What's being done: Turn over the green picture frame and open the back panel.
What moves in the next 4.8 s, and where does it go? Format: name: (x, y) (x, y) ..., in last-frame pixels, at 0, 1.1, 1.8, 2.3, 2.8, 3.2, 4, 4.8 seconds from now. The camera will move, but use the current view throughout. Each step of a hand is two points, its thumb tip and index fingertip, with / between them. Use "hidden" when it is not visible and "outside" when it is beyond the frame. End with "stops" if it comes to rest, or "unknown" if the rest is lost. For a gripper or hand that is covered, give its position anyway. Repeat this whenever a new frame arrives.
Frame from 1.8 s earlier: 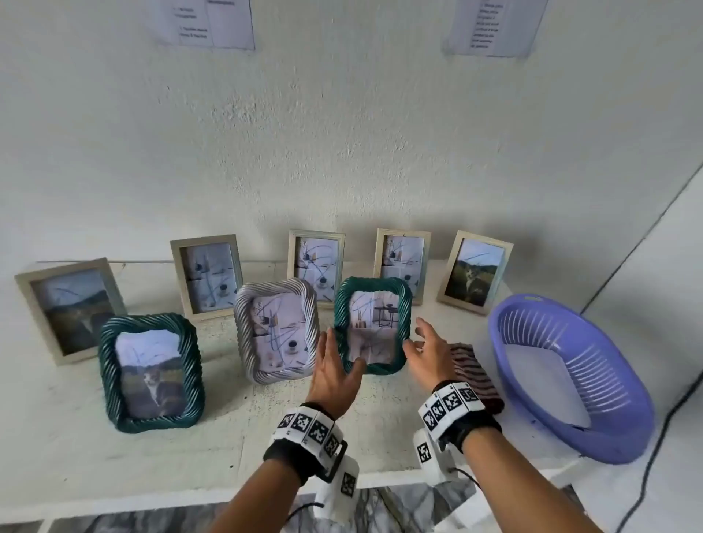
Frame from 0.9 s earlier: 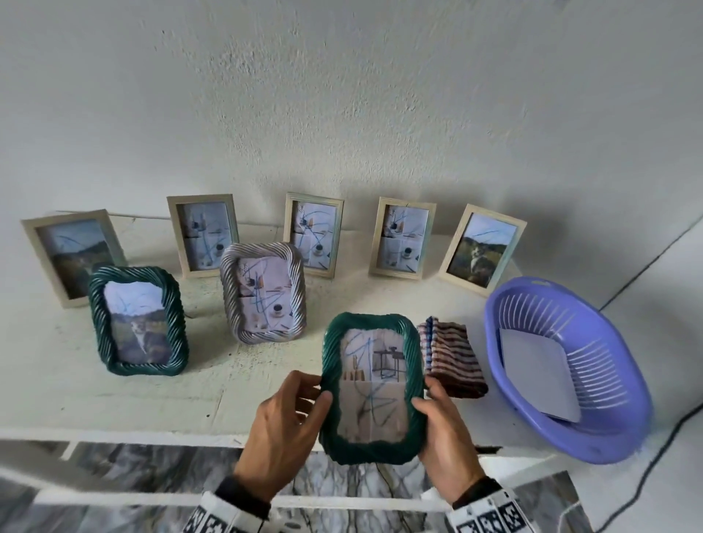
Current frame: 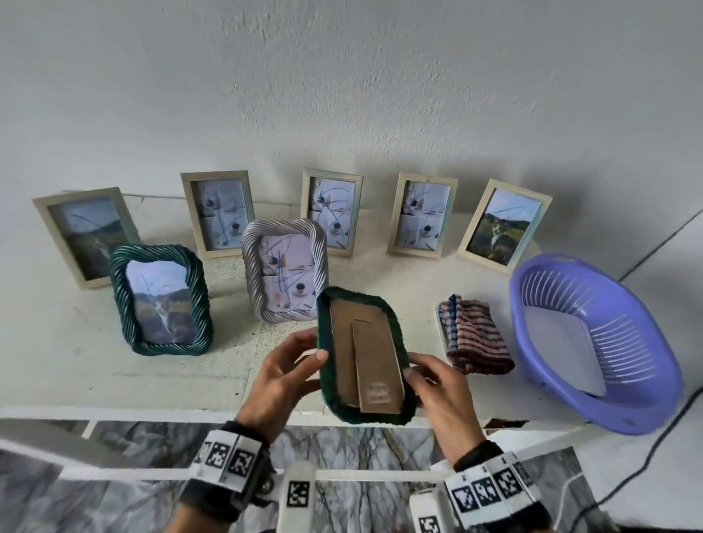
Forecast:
green rope-edged picture frame: (366, 356) (368, 379) stops
brown cardboard back panel: (367, 357) (368, 380) stops
left hand: (333, 354)/(328, 337) (364, 372)/(326, 331) (362, 366)/(325, 338) (347, 329)/(319, 325) (342, 337)/(325, 333) (368, 393)/(329, 342) (367, 394)/(329, 341) (334, 408)/(324, 375)
right hand: (406, 369)/(400, 356) (396, 346)/(383, 324) (374, 370)/(388, 335) (372, 372)/(386, 337) (373, 372)/(387, 338) (412, 395)/(396, 392) (414, 411)/(385, 392) (405, 420)/(380, 392)

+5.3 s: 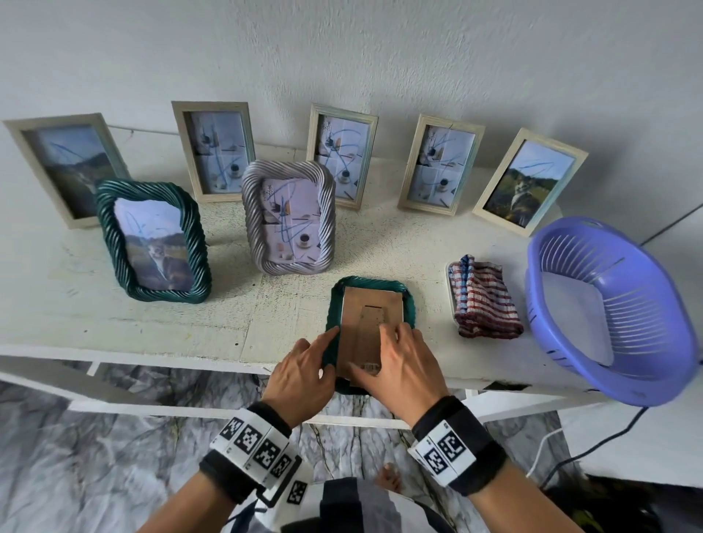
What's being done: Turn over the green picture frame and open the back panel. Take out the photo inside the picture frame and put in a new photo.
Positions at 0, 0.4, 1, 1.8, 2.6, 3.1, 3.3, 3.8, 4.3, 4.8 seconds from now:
brown cardboard back panel: (369, 332) (369, 330) (377, 307) (276, 330) stops
photo print with furniture collage: hidden hidden (354, 327) (354, 327) (364, 321) (366, 325) (367, 326) (367, 326) (366, 324) (409, 285)
left hand: (330, 360)/(336, 318) (325, 345)/(338, 316) (327, 331)/(329, 321) (247, 351)/(245, 346) (334, 337)/(342, 332) (328, 333)/(344, 330) (330, 335)/(343, 330) (330, 344)/(348, 332) (339, 357)/(340, 331) (345, 357)/(340, 325)
right hand: (347, 363)/(380, 322) (349, 353)/(380, 304) (385, 339)/(390, 310) (273, 343)/(278, 325) (348, 361)/(370, 340) (331, 376)/(368, 349) (338, 374)/(367, 346) (343, 375)/(365, 343) (369, 349)/(377, 355) (441, 312)/(445, 319)

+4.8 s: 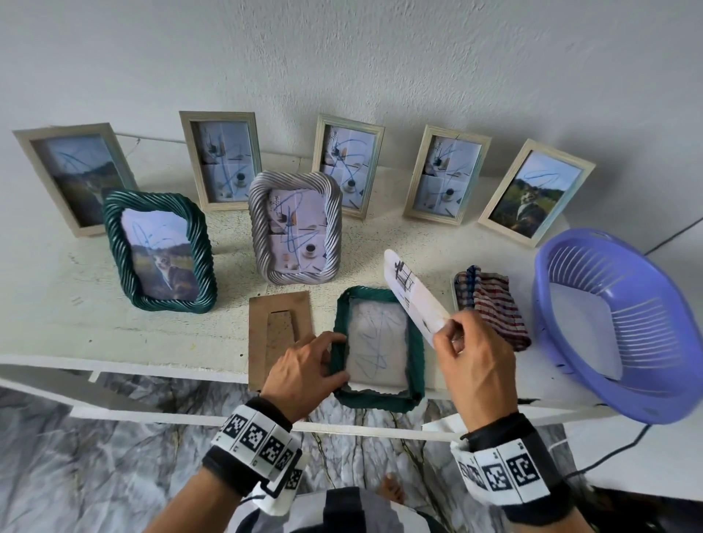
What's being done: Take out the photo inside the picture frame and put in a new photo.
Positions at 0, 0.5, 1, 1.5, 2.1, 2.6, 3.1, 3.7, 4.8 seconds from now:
photo print with furniture collage: (417, 299) (435, 301) (487, 306) (546, 326) (525, 334) stops
photo print with tabletop collage: (584, 330) (584, 330) (584, 330) (584, 330) (584, 330) (584, 330) (580, 330) (621, 244) (376, 340)
purple plastic basket: (619, 325) (619, 325) (627, 325) (663, 311) (628, 324) (613, 328) stops
left hand: (350, 369)/(345, 336) (372, 333)/(367, 320) (454, 317)/(453, 298) (519, 331)/(517, 315) (518, 317)/(506, 325) (551, 306)/(543, 305) (550, 305)/(539, 305) (539, 269)/(531, 255) (349, 330)/(347, 328)
right hand: (449, 326)/(453, 333) (477, 340)/(482, 335) (561, 356)/(580, 339) (643, 352)/(630, 354) (574, 376)/(585, 382) (606, 273)/(602, 257) (567, 313)/(569, 286) (635, 191)/(606, 186) (407, 326)/(406, 311)

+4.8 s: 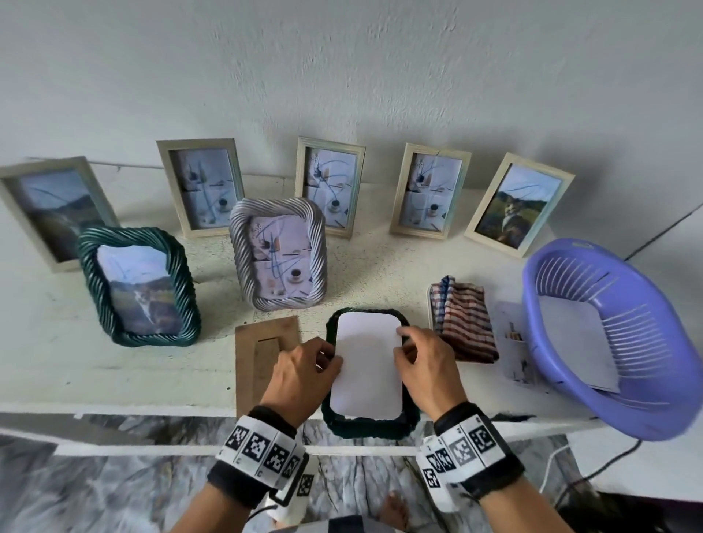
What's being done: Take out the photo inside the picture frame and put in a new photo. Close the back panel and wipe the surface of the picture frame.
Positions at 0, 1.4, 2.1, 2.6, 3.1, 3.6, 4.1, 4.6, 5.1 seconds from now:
brown cardboard back panel: (265, 363) (272, 364) (270, 367) (368, 368) stops
left hand: (338, 356)/(337, 354) (301, 350)/(302, 346) (245, 360)/(236, 348) (347, 365)/(338, 348) (355, 371)/(347, 354) (359, 381)/(351, 360) (370, 399)/(363, 358) (368, 403)/(361, 363) (369, 403)/(362, 363)
right hand: (397, 348)/(396, 332) (360, 349)/(363, 350) (279, 368)/(279, 365) (392, 372)/(391, 370) (393, 375)/(392, 372) (389, 377)/(392, 386) (402, 409)/(400, 410) (408, 436)/(405, 426) (406, 429)/(419, 433)

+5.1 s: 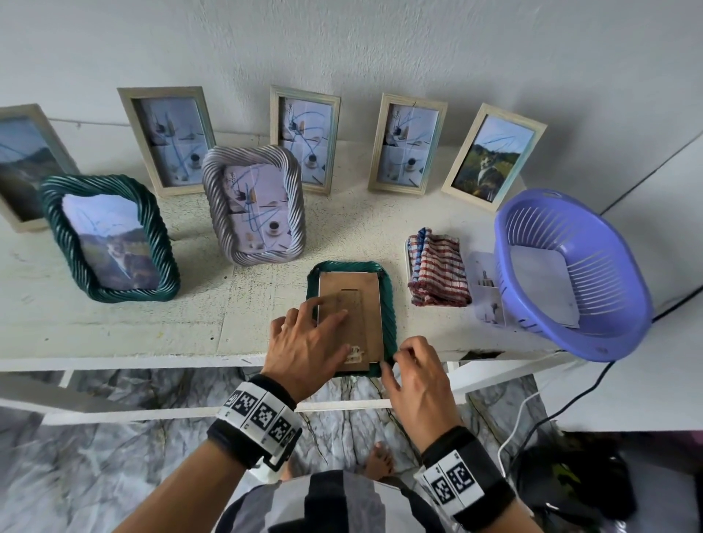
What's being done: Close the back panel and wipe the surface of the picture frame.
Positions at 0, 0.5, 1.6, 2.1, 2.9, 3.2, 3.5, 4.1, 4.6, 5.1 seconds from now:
left hand: (350, 345)/(342, 311) (349, 346)/(342, 311) (350, 346)/(343, 310) (314, 366)/(308, 360) (312, 366)/(314, 359) (311, 363)/(315, 359) (313, 357)/(314, 357) (355, 328)/(350, 293) (359, 332)/(358, 285) (360, 331)/(360, 286)
right hand: (384, 367)/(396, 370) (386, 366)/(389, 359) (387, 367)/(387, 364) (363, 378)/(363, 350) (363, 380)/(363, 351) (362, 380)/(362, 349) (361, 379)/(362, 349) (375, 291)/(388, 275) (382, 281)/(384, 276) (379, 286)/(380, 275)

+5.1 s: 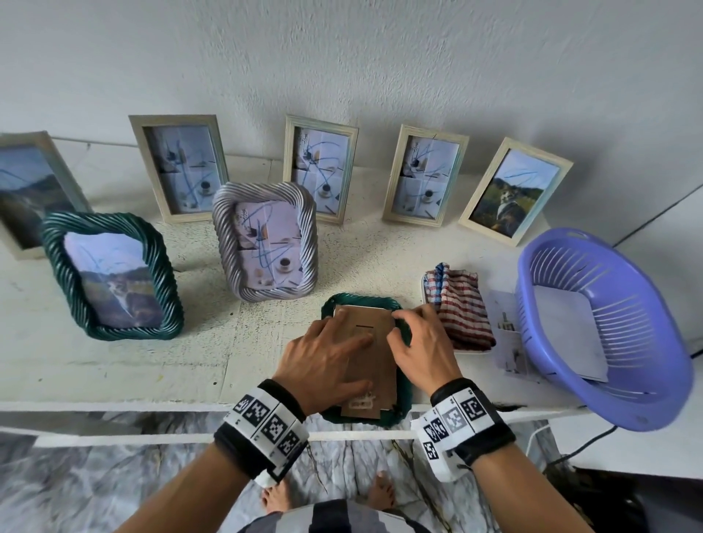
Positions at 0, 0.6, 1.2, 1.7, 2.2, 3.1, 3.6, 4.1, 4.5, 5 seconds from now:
green rope-edged picture frame: (366, 359) (363, 360) (361, 359) (373, 358) (391, 343) (350, 367) stops
photo print with tabletop collage: hidden hidden hidden hidden (386, 340) (349, 364) (349, 364) (349, 363) (342, 378) (342, 380)
striped checked cloth: (459, 308) (459, 308) (459, 308) (459, 308) (459, 308) (451, 289) (443, 304) (407, 316) (343, 324) (337, 340)
left hand: (373, 381)/(374, 329) (350, 333)/(326, 309) (353, 327)/(333, 302) (308, 291)/(330, 291) (350, 332)/(352, 307) (333, 437)/(311, 333) stops
right hand: (394, 329)/(395, 316) (371, 365)/(379, 334) (369, 367)/(376, 333) (342, 356)/(376, 337) (415, 324)/(412, 323) (423, 305)/(430, 300) (430, 289)/(445, 288) (396, 306)/(396, 287) (350, 345)/(331, 321) (358, 366)/(334, 349)

